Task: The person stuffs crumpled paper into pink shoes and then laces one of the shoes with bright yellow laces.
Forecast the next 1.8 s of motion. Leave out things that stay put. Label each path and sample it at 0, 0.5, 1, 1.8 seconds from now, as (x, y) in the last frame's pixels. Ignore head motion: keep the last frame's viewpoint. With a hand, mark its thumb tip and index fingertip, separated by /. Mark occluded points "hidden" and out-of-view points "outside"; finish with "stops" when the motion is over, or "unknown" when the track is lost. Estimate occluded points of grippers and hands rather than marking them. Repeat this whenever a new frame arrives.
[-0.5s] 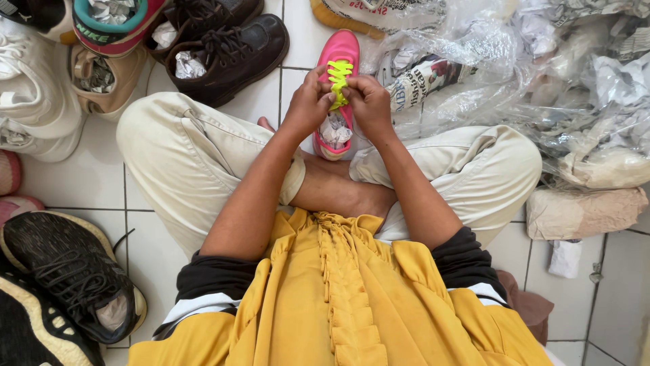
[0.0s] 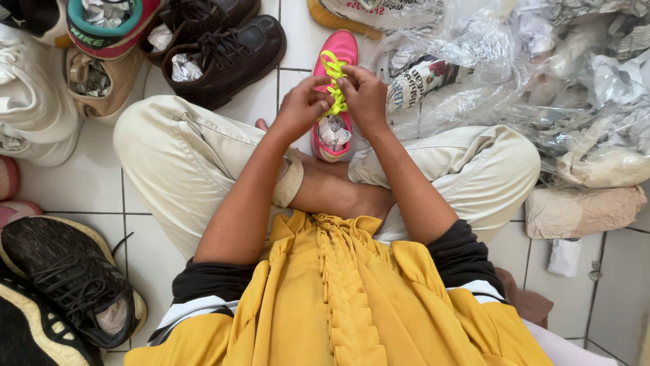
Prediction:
left hand: (328, 106)/(333, 81) (326, 90)/(329, 88) (324, 90)/(322, 88) (330, 88)/(327, 86)
right hand: (339, 77)/(340, 67) (335, 87)/(335, 84) (333, 93)/(331, 91) (337, 85)/(337, 88)

